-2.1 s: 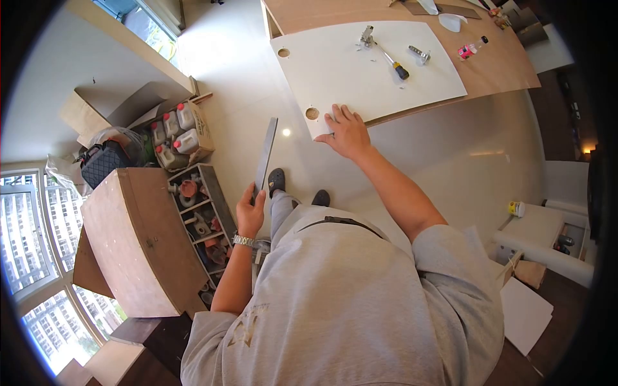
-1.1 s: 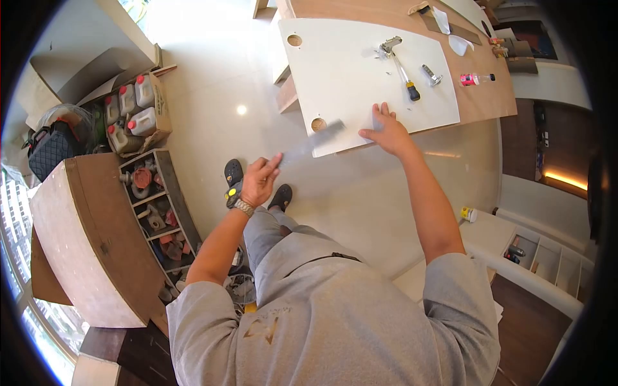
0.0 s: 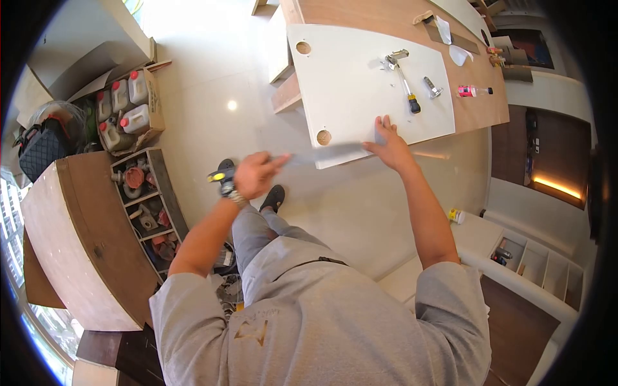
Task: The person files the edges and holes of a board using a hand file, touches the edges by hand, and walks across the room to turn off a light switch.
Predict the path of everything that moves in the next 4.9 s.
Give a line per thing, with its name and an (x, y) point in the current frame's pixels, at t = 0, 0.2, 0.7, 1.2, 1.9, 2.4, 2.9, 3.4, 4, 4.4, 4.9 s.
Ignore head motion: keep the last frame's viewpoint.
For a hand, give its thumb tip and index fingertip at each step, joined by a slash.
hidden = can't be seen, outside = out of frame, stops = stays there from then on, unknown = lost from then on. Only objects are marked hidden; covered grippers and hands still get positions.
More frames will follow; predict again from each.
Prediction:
flat metal hand file with black and yellow handle: (293, 160) (279, 130) (301, 158) (305, 129) (281, 53) (262, 43) (274, 38) (276, 43) (280, 54) (293, 81) (294, 54)
left hand: (278, 164)/(289, 150) (272, 147)/(280, 131) (288, 165)/(301, 149) (292, 136)/(303, 121) (277, 64)/(284, 48) (256, 52)/(265, 37) (269, 51)/(278, 36) (270, 50)/(281, 37) (275, 61)/(291, 52) (276, 94)/(285, 78) (282, 66)/(288, 49)
right hand: (363, 146)/(379, 117) (366, 144)/(378, 117) (378, 138)/(377, 118) (366, 140)/(377, 117) stops

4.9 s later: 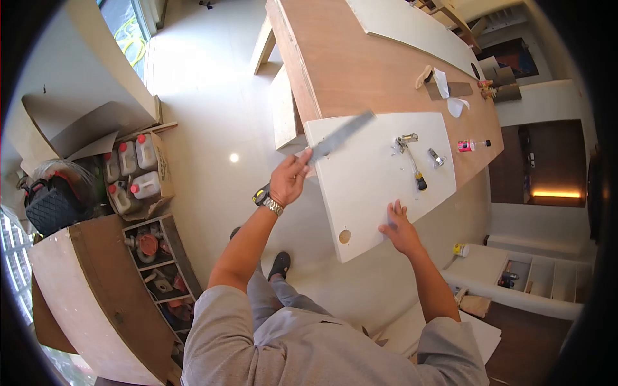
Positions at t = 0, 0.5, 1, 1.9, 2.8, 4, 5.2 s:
flat metal hand file with black and yellow handle: (314, 154) (304, 158) (293, 186) (309, 254) (295, 199) (282, 159) (279, 139)
left hand: (303, 167)/(308, 150) (295, 165)/(300, 149) (285, 198)/(289, 184) (302, 266)/(307, 254) (289, 215)/(299, 199) (278, 170)/(288, 154) (274, 151)/(284, 135)
right hand: (381, 228)/(390, 204) (381, 229)/(390, 205) (380, 228)/(390, 205) (380, 227)/(389, 202) (380, 203)/(393, 187) stops

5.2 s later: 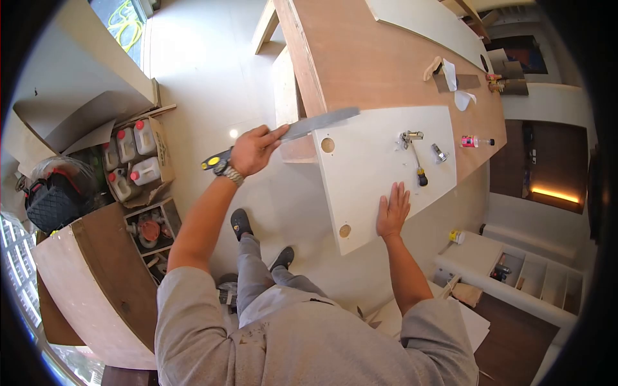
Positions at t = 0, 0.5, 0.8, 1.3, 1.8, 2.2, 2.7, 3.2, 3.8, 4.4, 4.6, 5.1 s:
flat metal hand file with black and yellow handle: (283, 134) (241, 214) (184, 262) (211, 290) (206, 285) (198, 264) (203, 276) (193, 291) (199, 275) (256, 292) (273, 309) (295, 311)
left hand: (277, 146)/(288, 131) (234, 232)/(233, 217) (189, 282)/(180, 270) (220, 304)/(207, 295) (212, 301)/(201, 290) (200, 283)/(192, 269) (206, 292)/(198, 280) (199, 305)/(191, 294) (203, 292)/(195, 279) (262, 307)/(250, 294) (285, 319)/(274, 307) (307, 298)/(309, 299)
right hand: (382, 198)/(396, 184) (351, 179)/(375, 162) (295, 157)/(307, 124) (304, 200)/(309, 182) (313, 249)/(309, 231) (328, 261)/(331, 245) (325, 196)/(336, 191) (310, 117)/(325, 122) (330, 213)/(346, 186) (357, 257)/(364, 240) (364, 259)/(370, 244) (414, 230)/(422, 216)

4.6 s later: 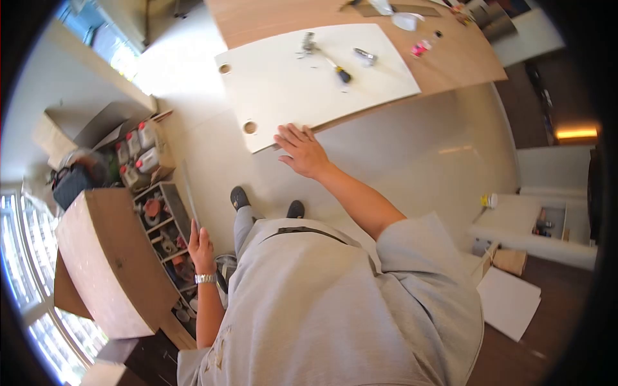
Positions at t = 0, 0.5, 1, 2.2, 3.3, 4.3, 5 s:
flat metal hand file with black and yellow handle: (193, 216) (201, 208) (231, 165) (247, 162) (242, 176) (273, 234) (310, 143)
left hand: (204, 228)/(199, 218) (216, 197)/(220, 201) (243, 157)/(244, 162) (258, 154)/(258, 156) (262, 178)/(258, 181) (284, 239)/(264, 235) (316, 161)/(306, 143)
right hand: (282, 158)/(278, 136) (355, 130)/(363, 114) (420, 94)/(422, 95) (417, 92)/(415, 95) (421, 92)/(420, 95) (273, 154)/(273, 147) (346, 132)/(346, 111)

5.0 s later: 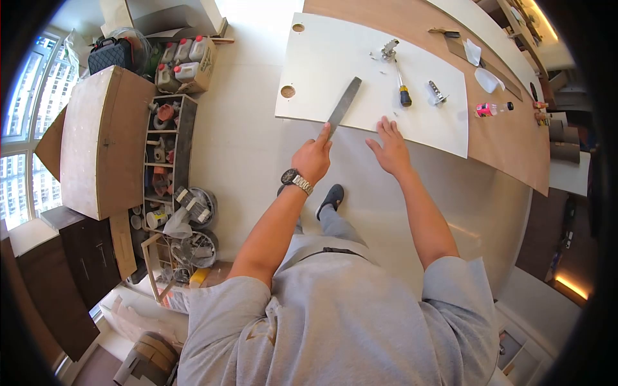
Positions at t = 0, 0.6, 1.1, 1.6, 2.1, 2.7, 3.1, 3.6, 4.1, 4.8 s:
flat metal hand file with black and yellow handle: (328, 129) (329, 131) (327, 135) (313, 140) (293, 145) (286, 148) (269, 149) (270, 145) (284, 126) (307, 138)
left hand: (324, 149)/(325, 127) (325, 153)/(323, 132) (325, 152)/(323, 130) (314, 157)/(310, 136) (295, 163)/(290, 143) (289, 165)/(284, 144) (276, 165)/(271, 144) (273, 159)/(270, 140) (287, 143)/(284, 123) (306, 156)/(307, 135)
right hand: (370, 140)/(382, 122) (423, 115)/(439, 113) unknown

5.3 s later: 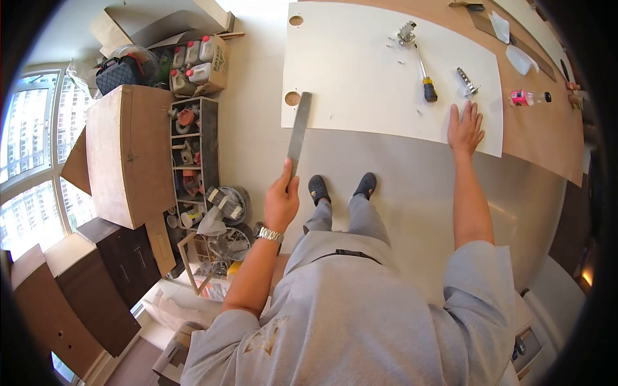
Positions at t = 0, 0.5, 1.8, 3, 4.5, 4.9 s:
flat metal hand file with black and yellow handle: (292, 161) (271, 188) (372, 206) (352, 167) (336, 155) (346, 141)
left hand: (298, 178)/(290, 157) (279, 201)/(262, 181) (314, 150)/(323, 119) (289, 132)/(304, 99) (268, 148)/(286, 128) (268, 146)/(287, 126)

